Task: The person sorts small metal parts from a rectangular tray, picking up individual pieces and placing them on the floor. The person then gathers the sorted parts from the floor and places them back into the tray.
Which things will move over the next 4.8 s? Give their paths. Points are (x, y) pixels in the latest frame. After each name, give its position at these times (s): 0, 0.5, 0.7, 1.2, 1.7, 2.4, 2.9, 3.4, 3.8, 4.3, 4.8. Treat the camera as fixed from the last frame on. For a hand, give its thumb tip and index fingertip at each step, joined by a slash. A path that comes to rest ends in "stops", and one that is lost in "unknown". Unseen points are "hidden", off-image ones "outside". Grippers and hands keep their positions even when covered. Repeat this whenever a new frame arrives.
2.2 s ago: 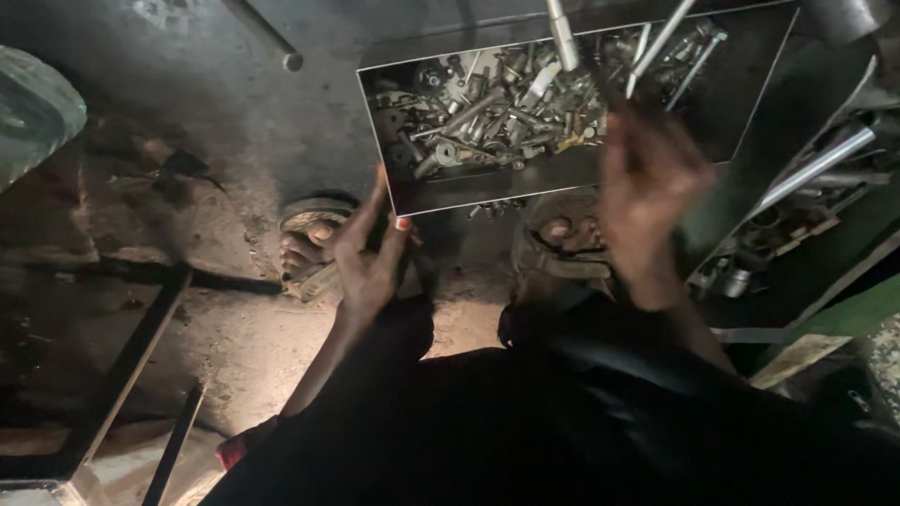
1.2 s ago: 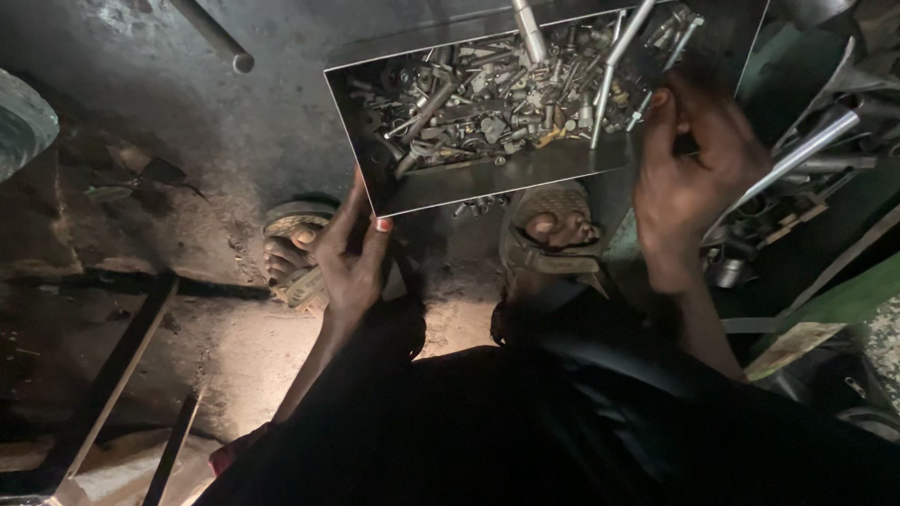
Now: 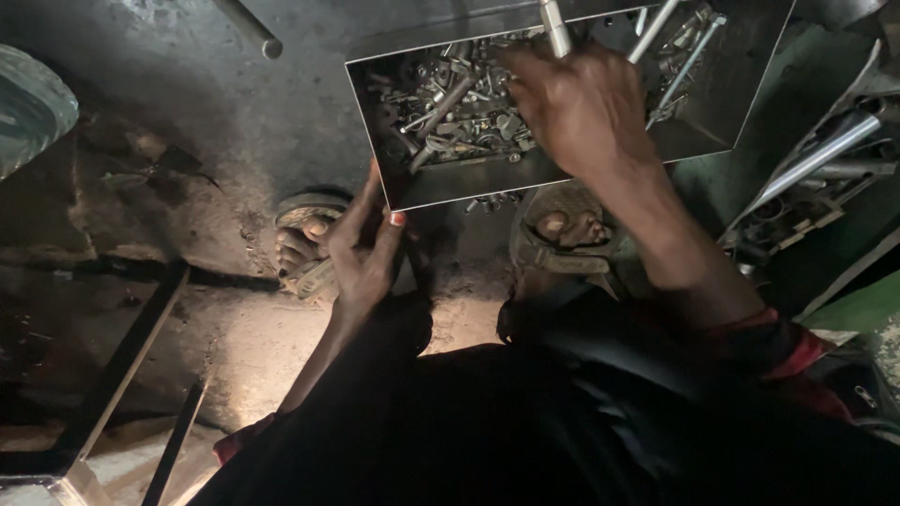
flat dark metal strip: (599, 98) (568, 114) (570, 123) (476, 154) (555, 95) (610, 74) (590, 119) (673, 77) (660, 80) (567, 117) (584, 109)
right hand: (525, 76)/(512, 60) (570, 119)/(569, 103) (588, 125)/(572, 103) (499, 151)/(510, 141) (597, 114)/(599, 106) (627, 95)/(641, 113) (577, 135)/(584, 121) (713, 106)/(726, 111) (675, 110)/(690, 112) (601, 144)/(603, 154) (643, 124)/(647, 131)

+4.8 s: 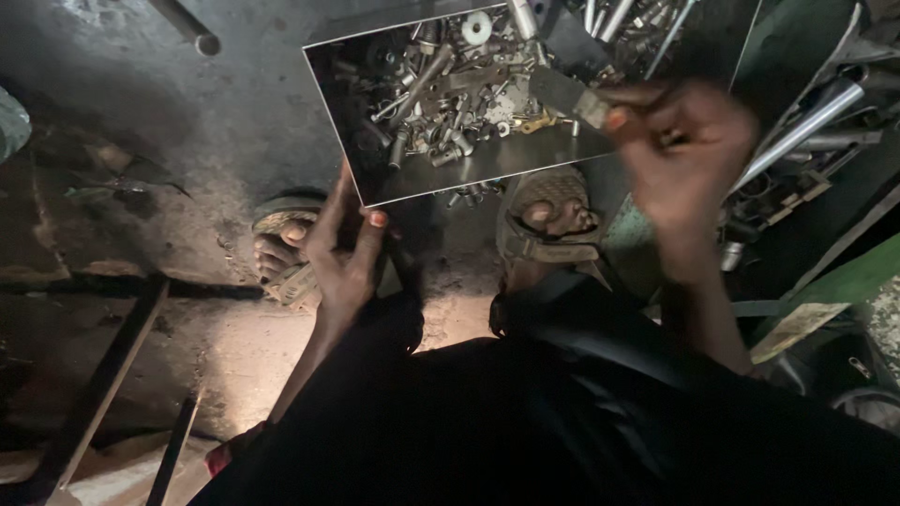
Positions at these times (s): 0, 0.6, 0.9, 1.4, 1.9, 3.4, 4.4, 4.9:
rectangular metal tray of small parts: (527, 80) (519, 79) (515, 81) (516, 78) (514, 78) (508, 81) stops
flat dark metal strip: (565, 94) (508, 117) (566, 119) (664, 78) (679, 84) (719, 47) (678, 82) hidden
long bluish threaded bolt: (667, 45) (667, 45) (667, 45) (667, 45) (659, 64) (579, 65) stops
right hand: (626, 106)/(630, 112) (567, 135)/(585, 162) (607, 129)/(619, 141) (722, 98)/(748, 103) (731, 98)/(752, 106) (755, 91)/(803, 96) (709, 61)/(704, 55) (647, 76)/(653, 73)

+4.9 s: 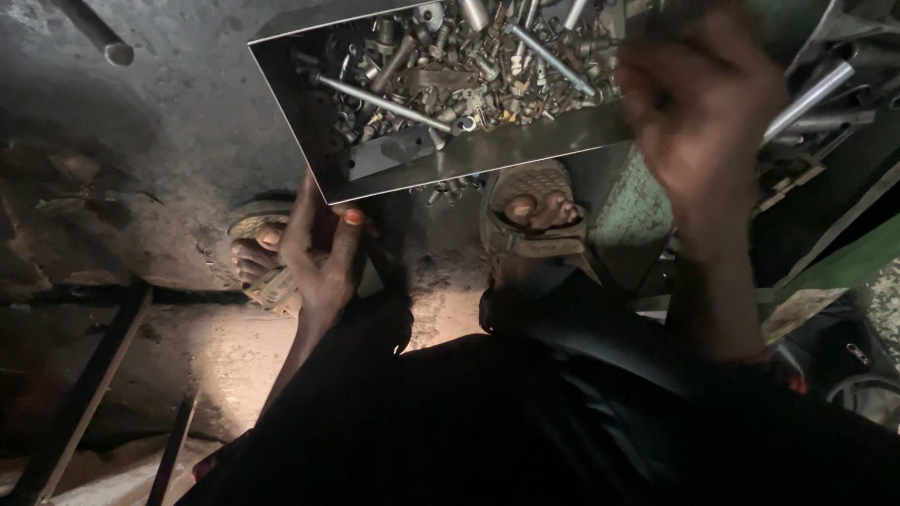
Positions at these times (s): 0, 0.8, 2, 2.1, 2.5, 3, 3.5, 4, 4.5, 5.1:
long bluish threaded bolt: (553, 60) (553, 60) (553, 60) (553, 60) (553, 60) (553, 60) (546, 59) (534, 47) stops
handful of small metal springs and parts: hidden hidden (599, 58) (604, 62) (624, 100) (623, 83) (623, 68) hidden hidden hidden
right hand: (632, 60)/(638, 57) (672, 87)/(651, 98) (608, 59)/(601, 36) (608, 67)/(601, 49) (636, 84)/(617, 91) (610, 52)/(597, 45) (613, 70)/(608, 61) (582, 75)/(583, 18) (684, 115)/(700, 113) (639, 117)/(644, 117)

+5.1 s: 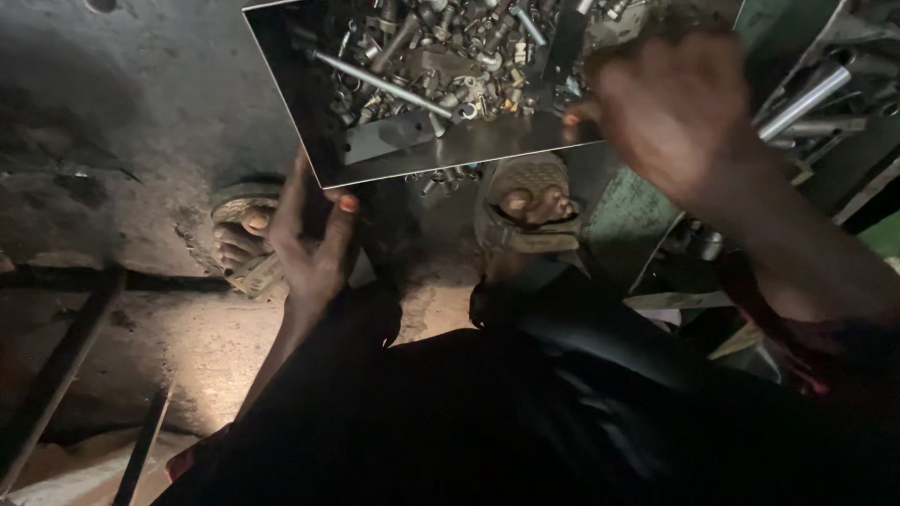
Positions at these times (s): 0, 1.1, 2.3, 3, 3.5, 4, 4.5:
rectangular metal tray of small parts: (489, 56) (493, 60) (511, 58) (516, 55) (518, 56) stops
left hand: (352, 192)/(307, 137) (355, 198)/(306, 138) (364, 194)/(316, 133) (367, 196)/(323, 134) (366, 196)/(323, 133) (367, 197)/(323, 133) (376, 199)/(326, 133)
right hand: (635, 115)/(641, 115) (554, 79)/(595, 78) (523, 61)/(515, 48) (550, 88)/(567, 58) (490, 76)/(512, 78) (467, 80)/(480, 92) (552, 50)/(556, 74)

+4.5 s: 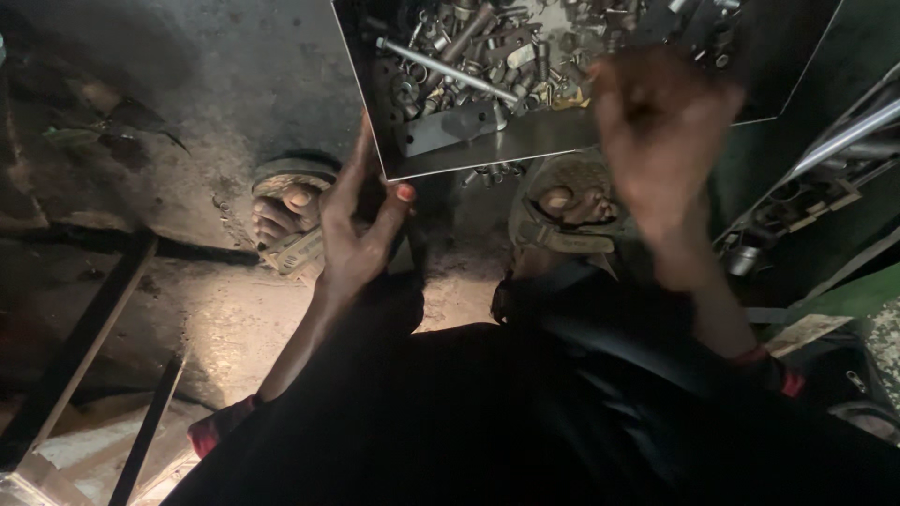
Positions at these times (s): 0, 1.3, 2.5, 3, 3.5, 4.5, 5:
rectangular metal tray of small parts: (574, 51) (588, 47) (596, 44) (596, 39) stops
handful of small metal springs and parts: hidden hidden hidden hidden hidden (555, 78) (574, 80)
left hand: (407, 185)/(364, 114) (411, 186)/(378, 119) (408, 186)/(378, 116) (415, 183)/(383, 116) (415, 185)/(385, 115) stops
right hand: (604, 48)/(605, 74) (498, 138)/(516, 136) (600, 70)/(625, 51) (506, 89)/(526, 84) (476, 52)/(459, 18) (507, 91)/(529, 100) (485, 81)/(467, 55)

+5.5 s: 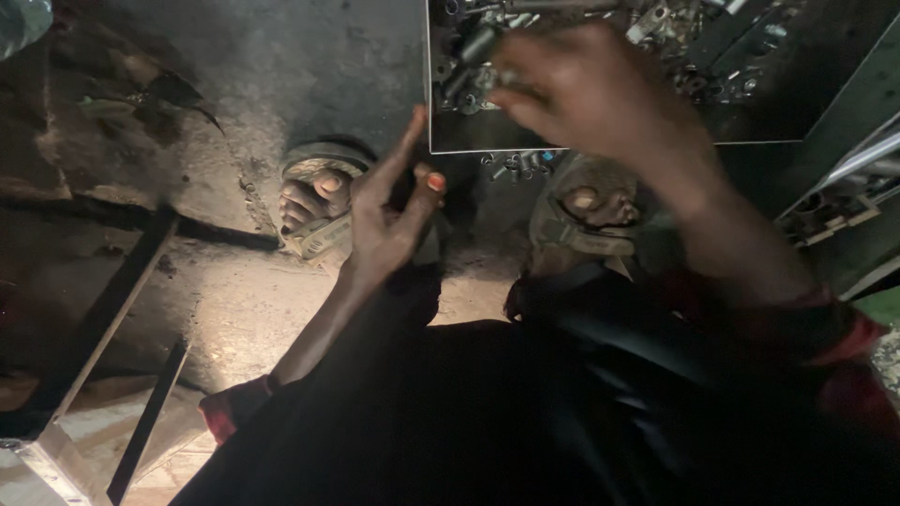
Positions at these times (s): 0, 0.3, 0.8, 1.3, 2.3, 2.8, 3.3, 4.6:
handful of small metal springs and parts: (631, 84) (650, 86) hidden hidden hidden hidden hidden (564, 85)
left hand: (437, 175)/(413, 110) (438, 175)/(415, 111) (439, 177)/(416, 114) (437, 177)/(415, 111) (440, 178)/(417, 110) (440, 180)/(418, 111) (438, 182)/(419, 113) (447, 181)/(430, 122)
right hand: (503, 95)/(509, 77) (660, 78)/(625, 90) (549, 75)/(533, 81) (492, 68)/(501, 57) (506, 73)/(486, 48) (498, 53)/(482, 27) (503, 73)/(503, 40) (587, 13)/(514, 81)

